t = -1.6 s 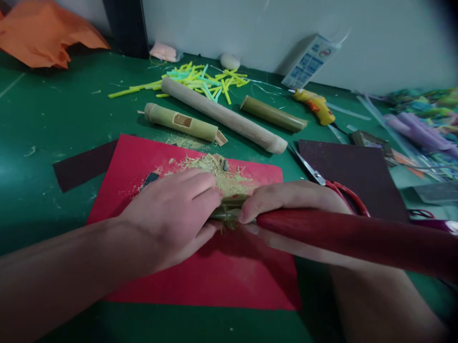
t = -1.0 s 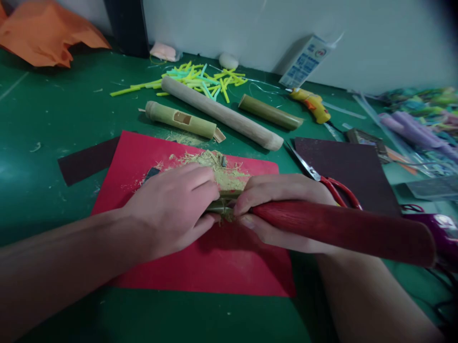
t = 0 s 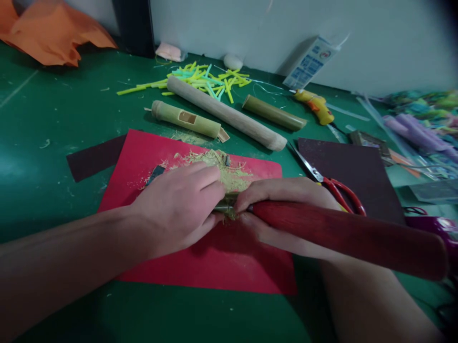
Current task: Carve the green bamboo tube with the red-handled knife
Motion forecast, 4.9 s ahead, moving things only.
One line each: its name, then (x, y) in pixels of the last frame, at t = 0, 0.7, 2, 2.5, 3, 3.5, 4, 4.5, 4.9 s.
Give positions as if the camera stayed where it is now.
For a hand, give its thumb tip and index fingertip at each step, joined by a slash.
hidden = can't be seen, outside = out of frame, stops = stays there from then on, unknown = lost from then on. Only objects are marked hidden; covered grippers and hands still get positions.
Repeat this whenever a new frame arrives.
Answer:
red-handled carving knife: (326, 231) (321, 197) hidden hidden (192, 167) (153, 239) (189, 156) (188, 160) (180, 168)
green bamboo tube: (225, 204) (223, 201) (219, 206) (219, 206) (218, 207) (218, 206) (215, 206) (215, 205) (221, 204)
right hand: (244, 218)/(239, 218) (244, 201)/(253, 186) (226, 213)/(219, 201) (226, 213)/(221, 204) (222, 213)/(216, 202) (224, 213)/(217, 203) (222, 214)/(217, 206) (225, 210)/(220, 204) (224, 208)/(220, 200)

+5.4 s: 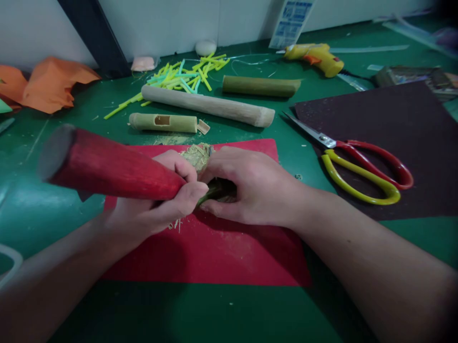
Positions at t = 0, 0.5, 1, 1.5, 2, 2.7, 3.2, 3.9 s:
red-handled carving knife: (136, 174) (121, 196) (141, 235) (158, 240) (159, 234) (126, 229) (122, 224) (132, 194)
green bamboo tube: (205, 197) (204, 196) (210, 199) (217, 192) (217, 193) (208, 197) stops
left hand: (200, 187)/(192, 190) (196, 181)/(190, 191) (203, 209)/(201, 196) (215, 221)/(215, 209) (216, 225)/(215, 203) (194, 207)/(193, 205) (193, 206)/(196, 208) (190, 206)/(199, 197)
right hand: (208, 200)/(203, 191) (209, 201)/(204, 192) (220, 201)/(212, 194) (224, 199)/(214, 193) (220, 200)/(212, 193) (221, 201)/(210, 192) (221, 201)/(209, 192) (221, 202)/(212, 190)

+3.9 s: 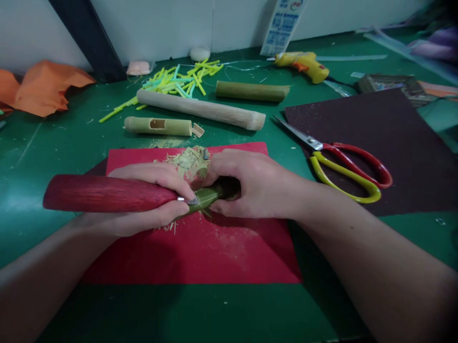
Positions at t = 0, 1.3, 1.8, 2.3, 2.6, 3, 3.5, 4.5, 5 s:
red-handled carving knife: (127, 196) (153, 167) (144, 169) (145, 171) (147, 167) (149, 167) (148, 168) (155, 164) (157, 167)
left hand: (185, 208)/(193, 199) (186, 172)/(182, 157) (192, 172)/(181, 167) (188, 172)/(187, 173) (188, 174)/(188, 174) (192, 175)/(193, 175) (191, 175)/(199, 178) (199, 172)/(198, 179) (206, 176)/(202, 183)
right hand: (215, 203)/(207, 191) (222, 199)/(212, 184) (224, 199)/(211, 184) (222, 199)/(209, 186) (223, 198)/(209, 186) (217, 201)/(207, 187) (214, 199)/(208, 186) (216, 199)/(212, 185) (216, 200)/(213, 187)

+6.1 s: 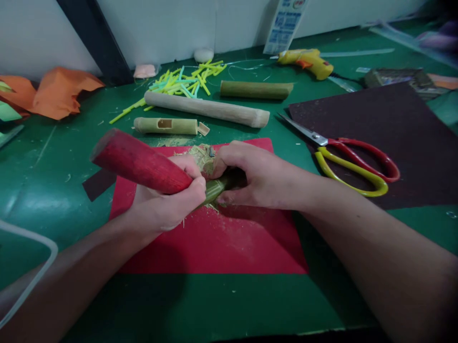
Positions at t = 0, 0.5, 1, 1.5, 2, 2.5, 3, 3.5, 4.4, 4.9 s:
red-handled carving knife: (157, 172) (144, 172) (167, 172) (168, 171) (161, 174) (158, 180) (161, 186) (167, 193) (151, 195) (140, 191)
green bamboo tube: (211, 191) (206, 194) (210, 195) (216, 192) (215, 190) (212, 192) (216, 190) (222, 186) (212, 191) (209, 192)
left hand: (207, 180)/(199, 195) (198, 173)/(199, 189) (215, 174)/(210, 180) (216, 175)/(209, 188) (209, 179)/(198, 195) (211, 177)/(209, 188) (210, 180)/(212, 187) (218, 183)/(216, 191) (200, 189)/(193, 202) (193, 184)/(194, 198)

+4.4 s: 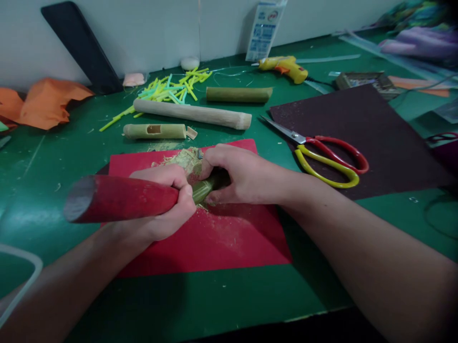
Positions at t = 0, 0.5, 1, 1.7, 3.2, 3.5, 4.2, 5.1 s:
red-handled carving knife: (140, 198) (128, 194) (144, 196) (146, 195) (165, 160) stops
green bamboo tube: (201, 191) (198, 193) (203, 191) (202, 191) (191, 197) stops
left hand: (188, 189)/(182, 202) (181, 185)/(182, 199) (197, 182)/(196, 189) (194, 182)/(196, 187) (209, 177)/(195, 178) (196, 177)/(193, 177) (196, 175)/(195, 178) (200, 175)/(200, 175)

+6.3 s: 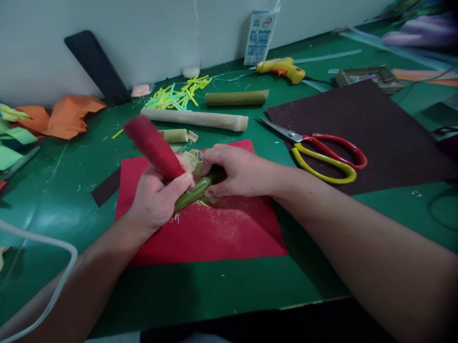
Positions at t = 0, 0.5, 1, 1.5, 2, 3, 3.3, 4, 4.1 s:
red-handled carving knife: (162, 157) (157, 169) (160, 166) (160, 165) (159, 166) (148, 167) (153, 174) (160, 172) (160, 172)
left hand: (193, 173)/(193, 181) (192, 173)/(196, 178) (194, 173)/(199, 176) (196, 173)/(199, 177) (192, 173)/(196, 178) (183, 175)/(186, 186) (193, 172)/(196, 178) (198, 173)/(202, 178) (198, 173)/(202, 178)

